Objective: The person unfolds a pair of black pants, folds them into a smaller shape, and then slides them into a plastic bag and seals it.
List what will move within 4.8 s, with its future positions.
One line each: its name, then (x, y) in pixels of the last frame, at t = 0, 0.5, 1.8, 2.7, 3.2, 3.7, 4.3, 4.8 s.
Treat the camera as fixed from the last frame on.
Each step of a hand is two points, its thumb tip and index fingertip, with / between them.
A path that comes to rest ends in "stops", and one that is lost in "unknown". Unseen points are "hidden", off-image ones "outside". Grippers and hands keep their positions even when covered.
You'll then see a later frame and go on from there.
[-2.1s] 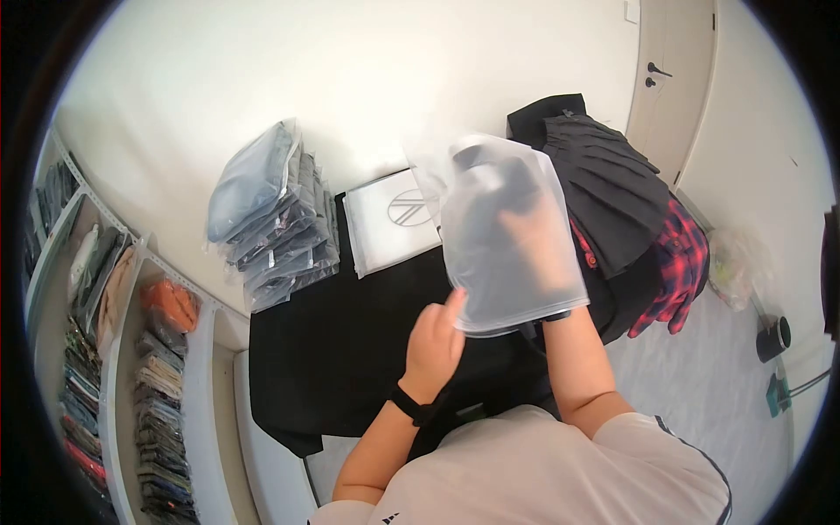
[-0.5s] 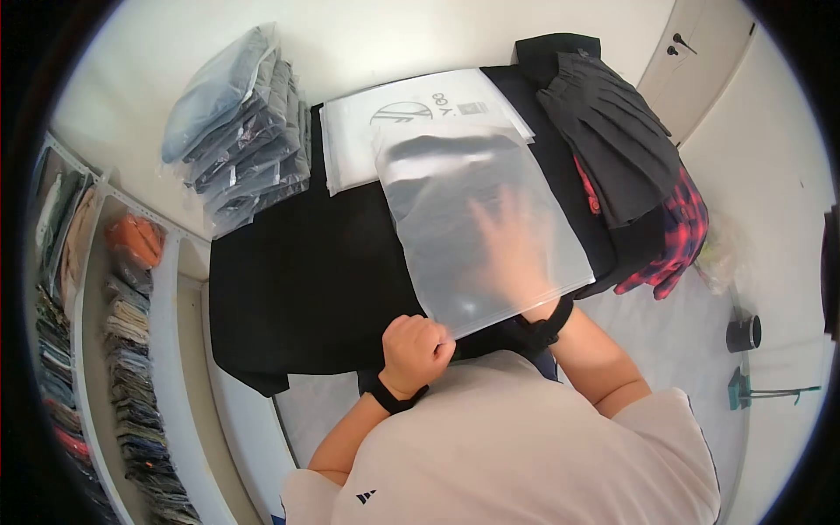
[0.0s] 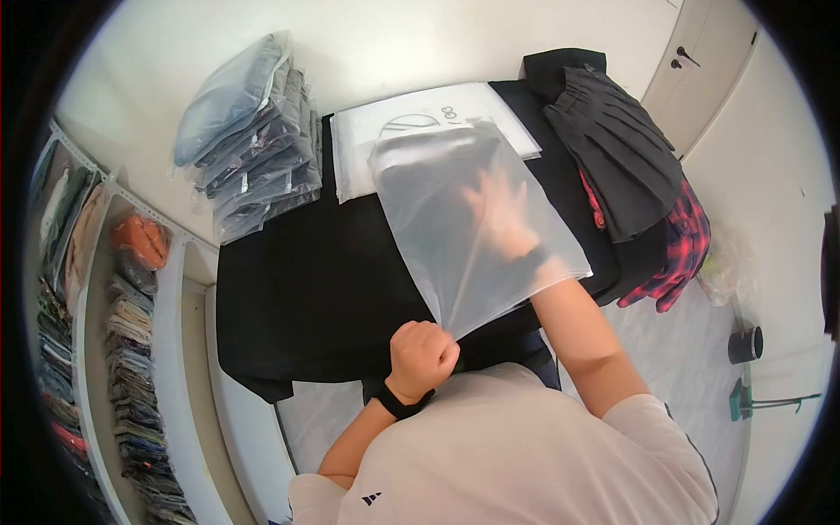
translucent plastic zip bag: (475, 223) (475, 216) (464, 223) (465, 241) (461, 260) (474, 260) (469, 254) (460, 255)
folded black pants: (470, 220) (470, 212) (459, 216) (459, 235) (458, 251) (474, 250) (470, 245) (458, 250)
left hand: (446, 342)/(442, 349) (460, 324)/(465, 317) (427, 330)/(431, 322) (410, 316)/(412, 331) (389, 313)/(386, 306) (551, 330)/(557, 321) (508, 332)/(511, 329) (414, 340)/(416, 330)
right hand: (472, 219)/(467, 186) (390, 171)/(392, 166) (435, 245)/(422, 212) (550, 242)/(551, 242) (552, 306)/(554, 325) (563, 296)/(571, 325) (543, 300)/(558, 328) (558, 304)/(571, 330)

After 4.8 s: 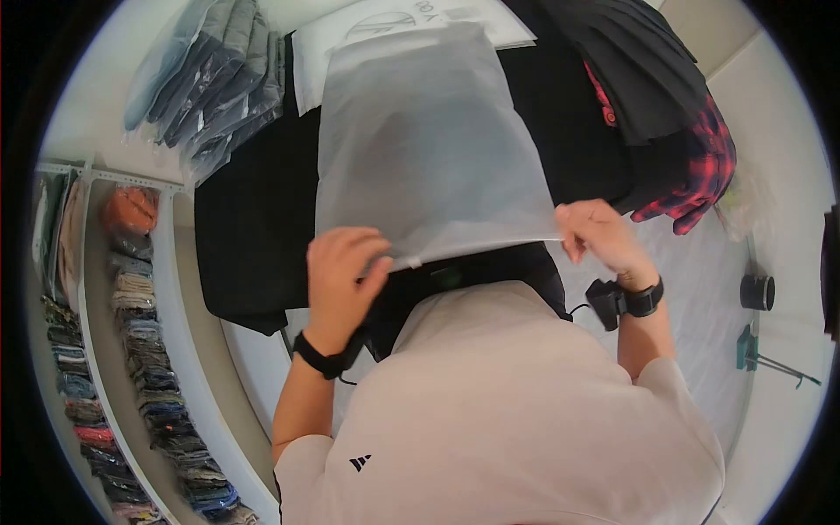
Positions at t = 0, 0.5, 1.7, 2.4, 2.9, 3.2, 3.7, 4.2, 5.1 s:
translucent plastic zip bag: (427, 151) (418, 151) (386, 27) (395, 52) (435, 175) (430, 141) (431, 134) (426, 127) (417, 121)
folded black pants: (424, 144) (414, 140) (399, 60) (396, 63) (428, 146) (427, 138) (431, 137) (420, 132) (418, 126)
left hand: (378, 258)/(379, 245) (325, 226)/(322, 184) (238, 54)/(246, 27) (259, 106)/(261, 95) (356, 252)/(368, 235) (336, 171)/(357, 213) (326, 166)/(353, 214) (337, 161)/(353, 208) (420, 167)/(409, 114)
right hand: (557, 212)/(574, 246) (529, 171)/(506, 137) outside (530, 24)/(515, 9) (549, 190)/(540, 186) (550, 150)/(539, 166) (548, 82)/(539, 103) (451, 166)/(432, 130) (449, 142)/(436, 115)

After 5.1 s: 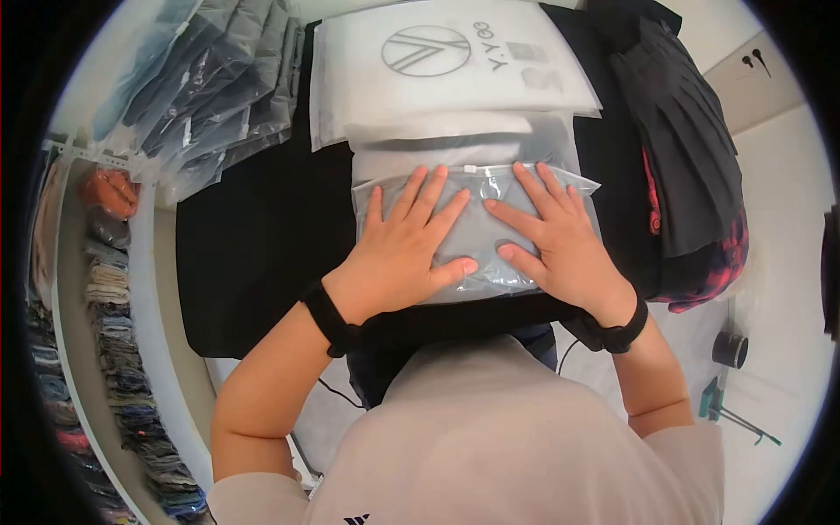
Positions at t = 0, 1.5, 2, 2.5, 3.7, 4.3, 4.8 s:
translucent plastic zip bag: (470, 210) (476, 223) (457, 215) (461, 234) (494, 210) (452, 237) (432, 172)
folded black pants: (470, 217) (476, 226) (458, 220) (462, 240) (492, 220) (452, 242) (432, 172)
left hand: (463, 268)/(460, 194) (431, 171)/(421, 168) (337, 181)/(333, 176) (357, 286)/(353, 300) (410, 272)/(412, 232) (275, 211)/(296, 203) (335, 259)/(335, 238)
right hand: (504, 251)/(495, 209) (511, 260)/(513, 214) unknown

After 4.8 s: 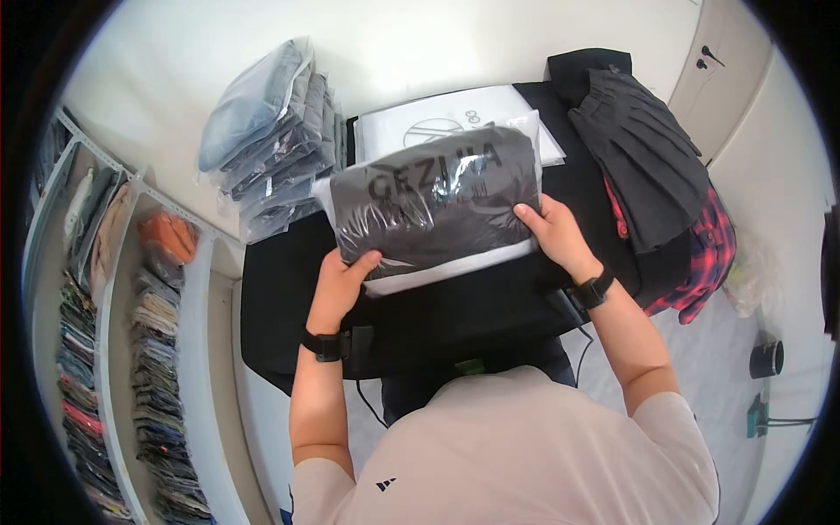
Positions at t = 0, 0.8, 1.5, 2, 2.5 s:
translucent plastic zip bag: (436, 203) (458, 263) (454, 265) (452, 264) (313, 114)
folded black pants: (436, 203) (458, 261) (453, 262) (451, 262) (312, 110)
left hand: (379, 256)/(379, 248) (385, 282)/(389, 289) (372, 269)/(385, 279) (396, 272)/(410, 265) (214, 141)/(250, 121)
right hand: (513, 210)/(510, 210) (530, 264)/(551, 253) (532, 244)/(532, 248) (531, 245)/(538, 255) (559, 234)/(539, 252)

